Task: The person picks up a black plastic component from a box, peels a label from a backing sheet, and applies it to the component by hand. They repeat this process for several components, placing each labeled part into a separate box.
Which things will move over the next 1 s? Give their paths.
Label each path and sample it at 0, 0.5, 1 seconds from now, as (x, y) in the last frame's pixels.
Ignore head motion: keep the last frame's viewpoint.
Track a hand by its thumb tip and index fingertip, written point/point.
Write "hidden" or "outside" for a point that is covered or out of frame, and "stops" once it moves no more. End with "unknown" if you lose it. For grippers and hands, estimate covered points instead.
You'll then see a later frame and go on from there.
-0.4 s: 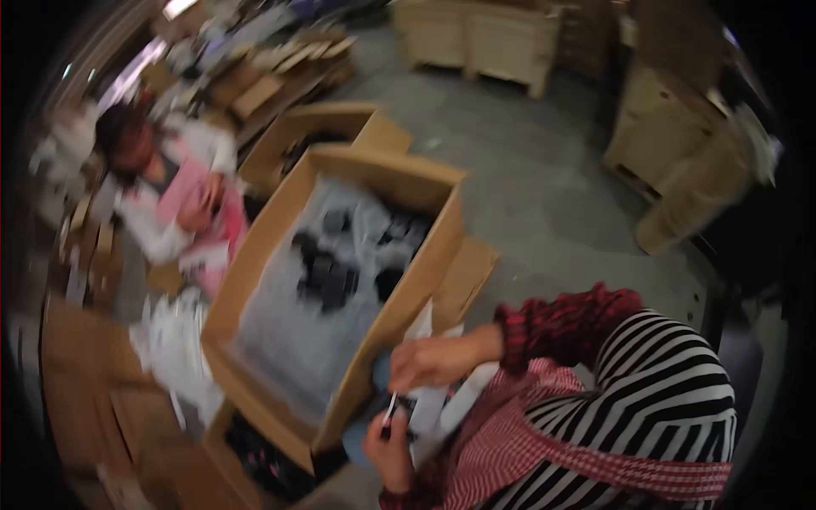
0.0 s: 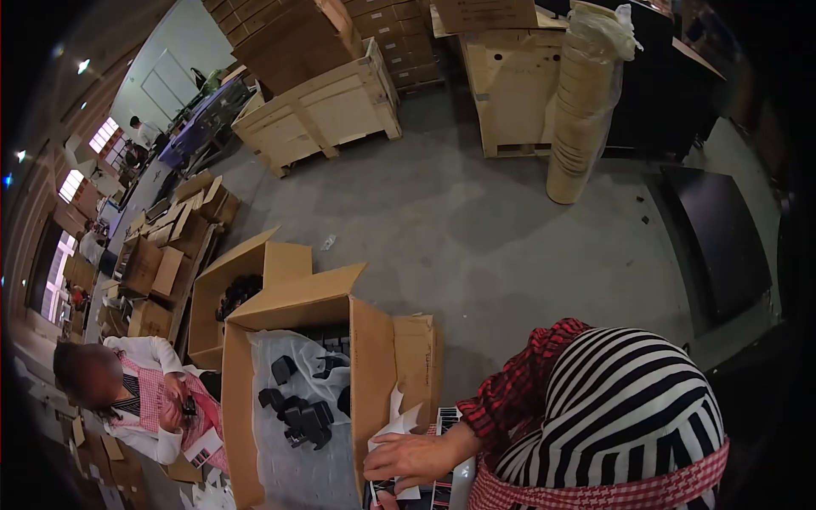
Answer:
black plastic component: (381, 488) (358, 483) (355, 487)
white backing strip with labels: (444, 474) (447, 465) (401, 493)
left hand: (381, 417)/(383, 414) (368, 439)/(377, 434) (368, 492)/(373, 481)
right hand: (403, 493)/(367, 478) (410, 463)/(376, 454) (381, 483)/(352, 470)

